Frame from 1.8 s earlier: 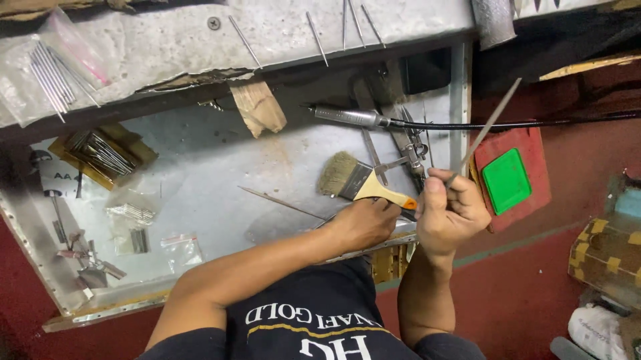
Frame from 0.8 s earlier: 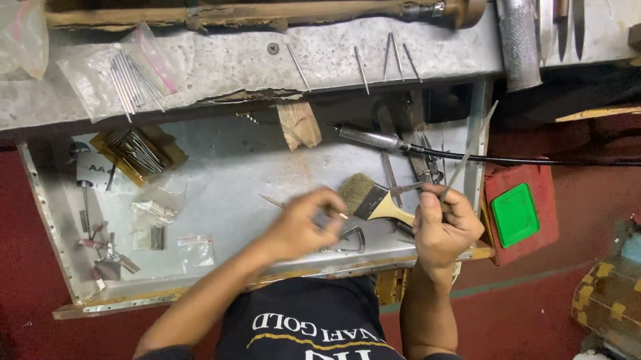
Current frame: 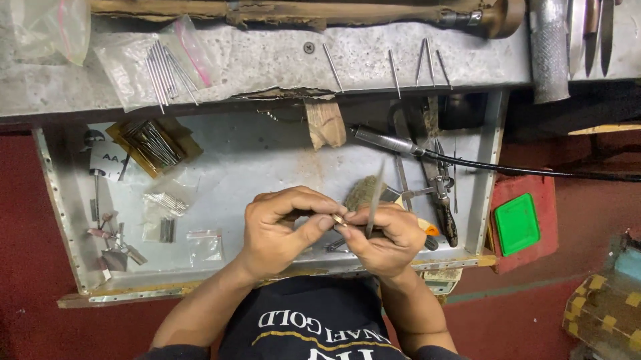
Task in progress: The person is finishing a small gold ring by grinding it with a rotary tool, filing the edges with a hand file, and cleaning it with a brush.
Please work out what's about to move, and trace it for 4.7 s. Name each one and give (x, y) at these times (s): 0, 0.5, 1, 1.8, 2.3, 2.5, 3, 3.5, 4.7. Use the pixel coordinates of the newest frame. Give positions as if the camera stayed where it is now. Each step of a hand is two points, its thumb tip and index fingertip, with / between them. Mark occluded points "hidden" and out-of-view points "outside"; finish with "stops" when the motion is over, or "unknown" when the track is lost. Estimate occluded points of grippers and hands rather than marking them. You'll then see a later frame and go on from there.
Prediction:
metal hand file: (376, 200) (392, 185) (396, 176) (387, 167) (344, 188) (335, 191) (330, 173) (329, 169) (333, 186)
small gold ring: (339, 219) (345, 226) (345, 229) (346, 225) (318, 157) (318, 156) (319, 161) stops
left hand: (335, 218)/(337, 210) (337, 225)/(339, 220) (348, 236)/(341, 229) (349, 235)/(343, 222) (312, 162)/(313, 158) (311, 162)/(312, 155) (314, 167)/(311, 158) (316, 164)/(318, 163) (317, 168)/(318, 163)
right hand: (340, 223)/(348, 219) (350, 223)/(357, 216) (348, 223)/(355, 211) (351, 220)/(355, 206) (360, 226)/(360, 215) (356, 230)/(357, 220) (348, 216)/(353, 205) (356, 214)/(349, 201) (352, 232)/(356, 221)

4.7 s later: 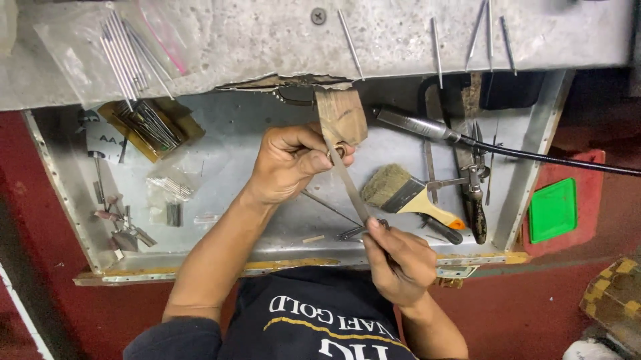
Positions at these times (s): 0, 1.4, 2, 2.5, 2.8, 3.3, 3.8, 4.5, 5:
metal hand file: (347, 180) (431, 165) (429, 164) (428, 157) (429, 159) (431, 161) (432, 159) (457, 163) (452, 160)
small gold ring: (337, 153) (365, 273) (365, 275) (359, 264) (360, 262) (361, 257) stops
left hand: (328, 163)/(330, 156) (372, 297)/(353, 282) (368, 291)/(353, 289) (365, 277)/(339, 259) (361, 274)/(341, 248) (361, 267)/(344, 243) (361, 265)/(351, 250) (359, 271)/(354, 250) (353, 270)/(349, 254)
right hand: (366, 234)/(372, 224) (386, 259)/(375, 246) (383, 259)/(372, 245) (381, 253)/(371, 241) (382, 257)/(370, 244) (378, 260)/(371, 243) (379, 258)/(371, 242) (382, 249)/(379, 234) (379, 247)/(376, 234)

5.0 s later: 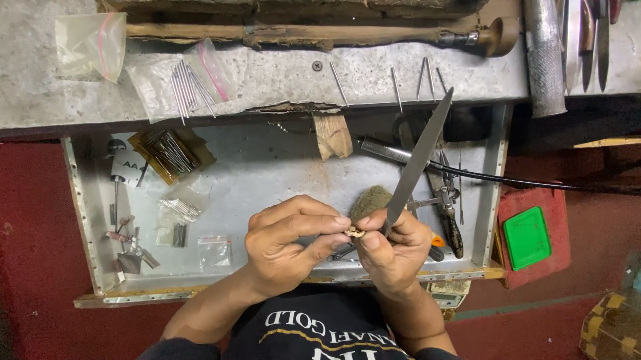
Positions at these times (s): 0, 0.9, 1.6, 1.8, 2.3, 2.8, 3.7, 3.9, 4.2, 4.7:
metal hand file: (417, 162) (415, 159) (400, 167) (384, 179) (356, 203) (358, 202) (349, 187) (330, 170) (349, 190) (324, 175)
small gold ring: (355, 233) (355, 233) (358, 194) (345, 173) (342, 171) (346, 170) (346, 170) (344, 168) (344, 166) (341, 172)
left hand: (347, 239)/(343, 224) (353, 246)/(353, 228) (353, 200)/(355, 195) (340, 177)/(344, 173) (335, 174)/(346, 170) (336, 174)/(344, 168) (335, 174)/(343, 170) (331, 173)/(341, 170) (333, 172)/(342, 171) (329, 179)/(334, 180)
right hand: (367, 233)/(364, 225) (371, 228)/(365, 222) (373, 209)/(373, 201) (385, 220)/(391, 204) (372, 236)/(376, 224) (376, 231)/(379, 220) (377, 217)/(378, 205) (371, 207)/(369, 191) (381, 221)/(378, 209) (366, 207)/(364, 195)

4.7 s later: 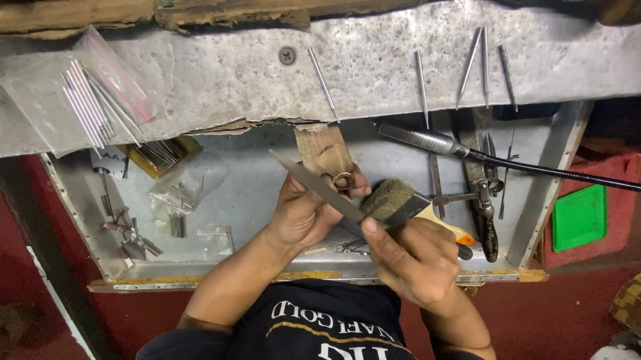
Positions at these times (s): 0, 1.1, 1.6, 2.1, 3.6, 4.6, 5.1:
metal hand file: (320, 188) (338, 188) (348, 195) (321, 188) (456, 208) (359, 202) (329, 185)
left hand: (329, 190)/(334, 192) (329, 185)/(341, 182) (332, 185)/(341, 185) (328, 187)/(335, 186) (344, 196)/(333, 183) (336, 185)/(347, 177) (332, 187)/(344, 182)
right hand: (374, 226)/(368, 222) (385, 226)/(379, 221) (394, 229)/(384, 227) (377, 226)/(372, 225) (426, 246)/(433, 230) (377, 237)/(380, 228) (368, 226)/(363, 214)

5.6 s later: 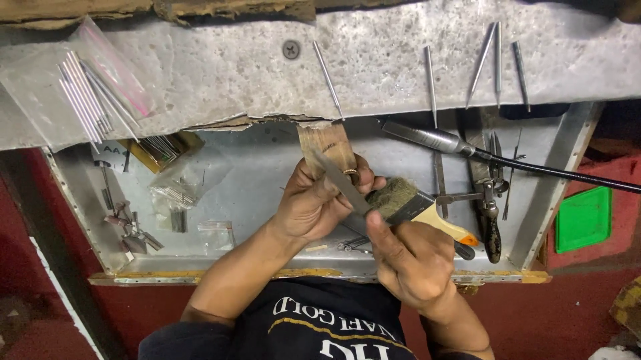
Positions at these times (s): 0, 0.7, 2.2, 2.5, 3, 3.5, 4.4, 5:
metal hand file: (344, 185) (336, 179) (321, 172) (347, 191) (328, 191) (327, 168) (449, 226) (444, 229)
small gold ring: (350, 178) (349, 177) (347, 176) (347, 176) (345, 177) (345, 174) (377, 259) (379, 267)
left hand: (337, 180)/(350, 179) (335, 181)/(349, 180) (336, 178)/(345, 176) (336, 182)/(348, 182) (337, 179)/(344, 182) (332, 176)/(345, 174) (370, 266)/(374, 256) (372, 282)/(382, 262)
right hand: (380, 230)/(374, 217) (376, 220)/(372, 211) (381, 223)/(355, 203) (386, 230)/(381, 223) (377, 226)/(365, 220) (379, 220)/(351, 198) (384, 262)/(393, 249) (372, 266)/(383, 257)

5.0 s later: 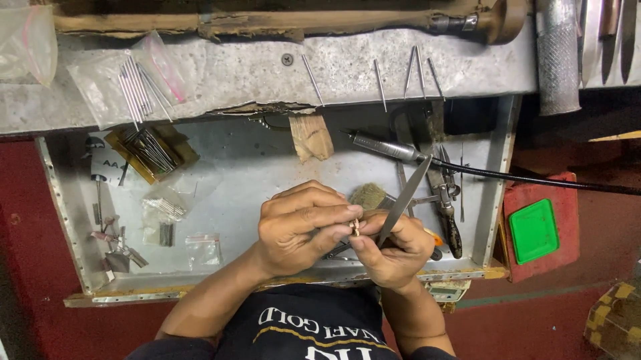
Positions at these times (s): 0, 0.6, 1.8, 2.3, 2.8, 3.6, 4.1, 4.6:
metal hand file: (404, 200) (416, 200) (413, 190) (408, 192) (367, 193) (338, 202) (322, 177) (333, 188)
small gold ring: (356, 228) (356, 224) (365, 218) (363, 221) (330, 171) stops
left hand: (351, 228)/(357, 211) (350, 219)/(355, 208) (352, 221)/(361, 218) (353, 227)/(362, 216) (322, 180)/(329, 173) (317, 176)/(327, 171) stops
right hand: (350, 236)/(360, 230) (357, 233)/(364, 227) (359, 226)/(365, 202) (355, 227)/(364, 203) (371, 220)/(371, 197) (366, 235)/(365, 223) (355, 215)/(355, 200) (364, 224)/(364, 214)

